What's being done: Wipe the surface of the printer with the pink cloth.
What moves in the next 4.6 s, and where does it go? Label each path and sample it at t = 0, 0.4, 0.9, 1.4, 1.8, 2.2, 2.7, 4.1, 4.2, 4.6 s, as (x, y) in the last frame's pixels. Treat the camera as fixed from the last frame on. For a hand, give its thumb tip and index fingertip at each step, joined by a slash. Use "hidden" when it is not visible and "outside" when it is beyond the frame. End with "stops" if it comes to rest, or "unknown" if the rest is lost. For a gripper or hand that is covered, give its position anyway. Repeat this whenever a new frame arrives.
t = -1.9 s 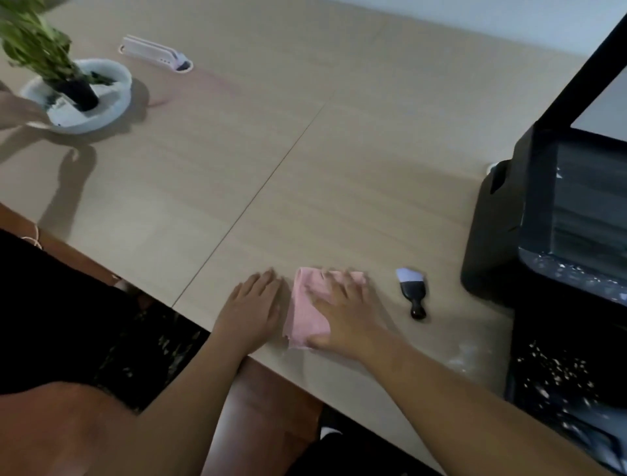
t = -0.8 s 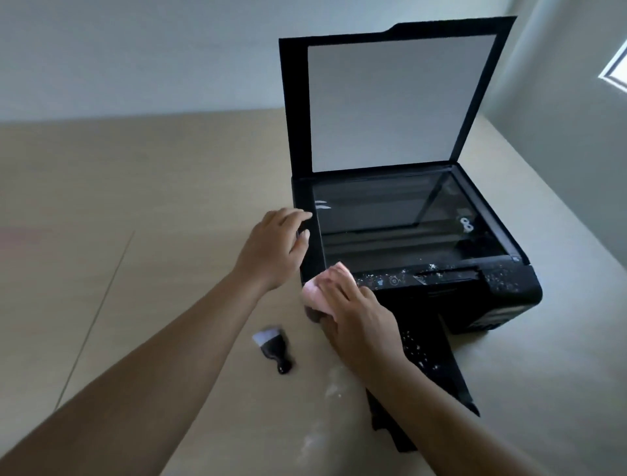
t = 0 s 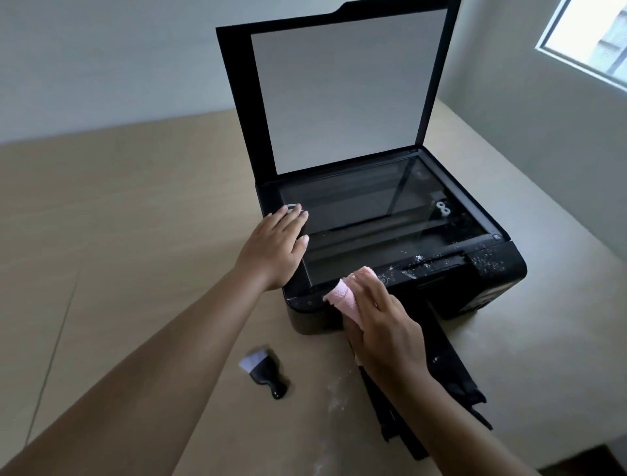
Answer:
pink cloth: (351, 295) (373, 290) (368, 288) (352, 307) (300, 310) (303, 312) (305, 309) (410, 283) (393, 288) (412, 275)
left hand: (304, 234)/(303, 208) (303, 232)/(303, 206) (303, 232)/(304, 205) (303, 231)/(305, 205) (302, 231)/(305, 206) (305, 232)/(306, 208) (302, 231)/(303, 207) (322, 232)/(305, 208) stops
right hand: (341, 311)/(344, 283) (355, 302)/(365, 277) (353, 297)/(364, 274) (339, 324)/(347, 287) (287, 329)/(288, 301) (291, 325)/(291, 302) (294, 329)/(293, 296) (395, 289)/(401, 260) (381, 297)/(382, 266) (397, 276)/(398, 256)

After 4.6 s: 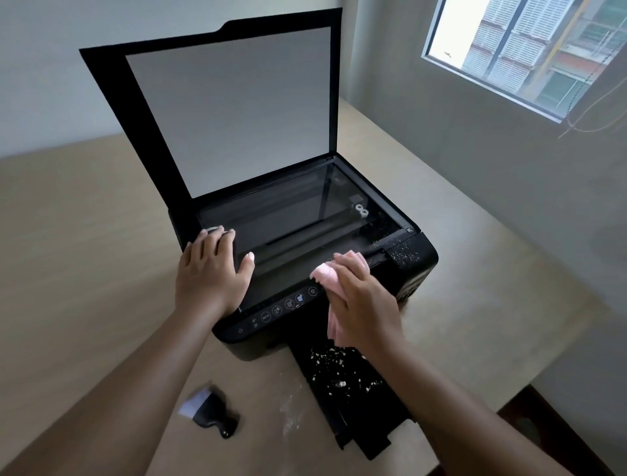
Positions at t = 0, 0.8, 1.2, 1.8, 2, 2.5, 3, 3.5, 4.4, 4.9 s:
pink cloth: (339, 281) (356, 287) (347, 294) (339, 296) (374, 275) (346, 291) (353, 284) (348, 279) (406, 236) (386, 249)
left hand: (248, 254)/(227, 230) (259, 256)/(240, 228) (314, 306)/(288, 243) (316, 304)/(289, 242) (317, 306)/(290, 242) (317, 303)/(290, 241) (316, 304)/(289, 242) (318, 303)/(291, 241) (321, 303)/(289, 243) (342, 288)/(296, 243)
right hand: (326, 284)/(324, 264) (346, 283)/(346, 274) (348, 299)/(334, 281) (336, 304)/(322, 284) (378, 276)/(369, 261) (347, 306)/(335, 280) (358, 293)/(340, 271) (345, 273)/(337, 252) (393, 252)/(388, 238) (368, 274)/(353, 256)

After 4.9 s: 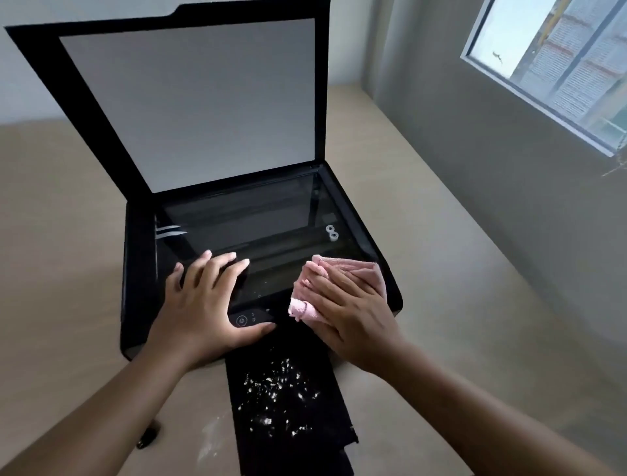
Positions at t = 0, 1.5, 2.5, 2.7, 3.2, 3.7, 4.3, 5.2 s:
pink cloth: (338, 285) (337, 300) (347, 294) (348, 296) (343, 298) (348, 300) (343, 278) (360, 308)
left hand: (274, 323)/(245, 260) (274, 324)/(245, 260) (274, 322)/(245, 259) (273, 324)/(247, 257) (247, 333)/(239, 261) stops
right hand: (310, 311)/(302, 286) (342, 308)/(330, 280) (343, 315)/(339, 280) (339, 322)/(335, 288) (335, 318)/(337, 292) (345, 311)/(346, 278) (340, 276)/(346, 246) (353, 321)/(360, 287)

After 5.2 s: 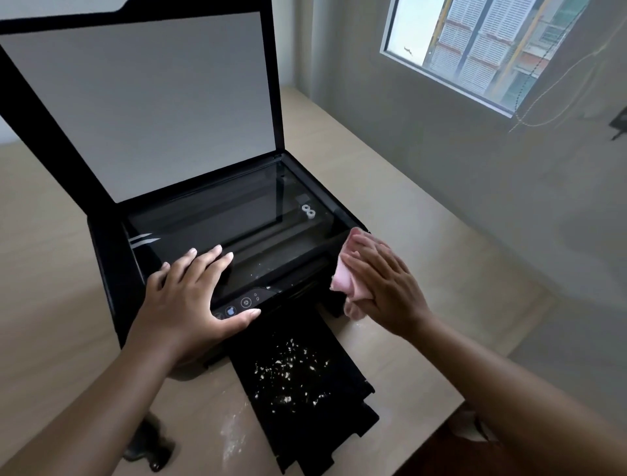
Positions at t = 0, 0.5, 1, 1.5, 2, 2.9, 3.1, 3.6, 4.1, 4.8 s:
pink cloth: (351, 271) (345, 257) (349, 261) (346, 258) (305, 271) (289, 285) (251, 306) (273, 290) (355, 267) (347, 285)
left hand: (255, 308)/(230, 251) (255, 308)/(230, 251) (258, 310)/(232, 252) (260, 308)/(230, 250) (234, 322)/(190, 254) (223, 322)/(188, 255) (200, 299)/(187, 255) (214, 311)/(187, 257) (221, 311)/(190, 259) (226, 297)/(192, 256)
right hand: (346, 283)/(346, 252) (332, 258)/(332, 230) (334, 267)/(326, 248) (329, 262)/(319, 242) (281, 275)/(273, 260) (269, 274)/(270, 258) (221, 312)/(216, 294) (265, 276)/(263, 257) (336, 279)/(332, 250) (351, 291)/(333, 287)

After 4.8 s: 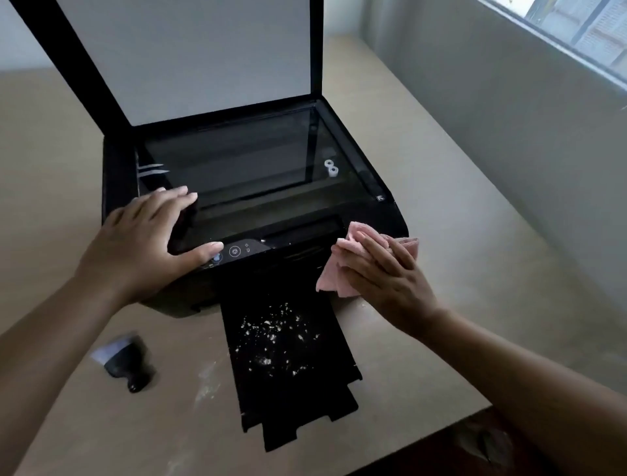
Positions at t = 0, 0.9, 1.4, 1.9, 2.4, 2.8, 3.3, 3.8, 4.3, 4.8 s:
pink cloth: (357, 259) (361, 267) (364, 272) (361, 288) (359, 293) (366, 289) (376, 296) (351, 213) (256, 246) (242, 254)
left hand: (215, 242)/(194, 193) (208, 249)/(189, 187) (211, 240)/(187, 194) (361, 222)/(353, 173) (389, 229)/(384, 185) (391, 229)/(387, 185) (364, 234)/(359, 191) (226, 245)/(215, 196) (180, 240)/(167, 202) (178, 236)/(166, 200)

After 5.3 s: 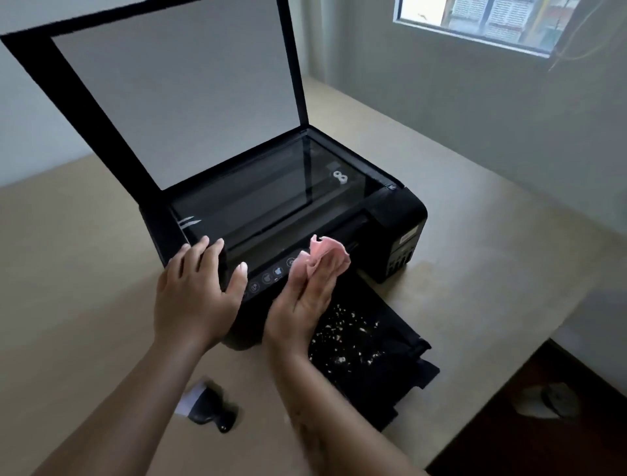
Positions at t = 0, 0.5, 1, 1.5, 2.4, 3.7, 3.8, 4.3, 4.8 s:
pink cloth: (323, 259) (324, 271) (304, 286) (320, 269) (321, 271) (339, 257) (323, 268) (305, 282) (318, 277)
right hand: (302, 263)/(338, 245) (364, 235)/(362, 239) (345, 254)/(347, 253) (318, 262)/(340, 249) (302, 270)/(333, 262) (328, 254)/(357, 240) (312, 267)/(340, 246) (291, 280)/(324, 264) (304, 276)/(330, 259)

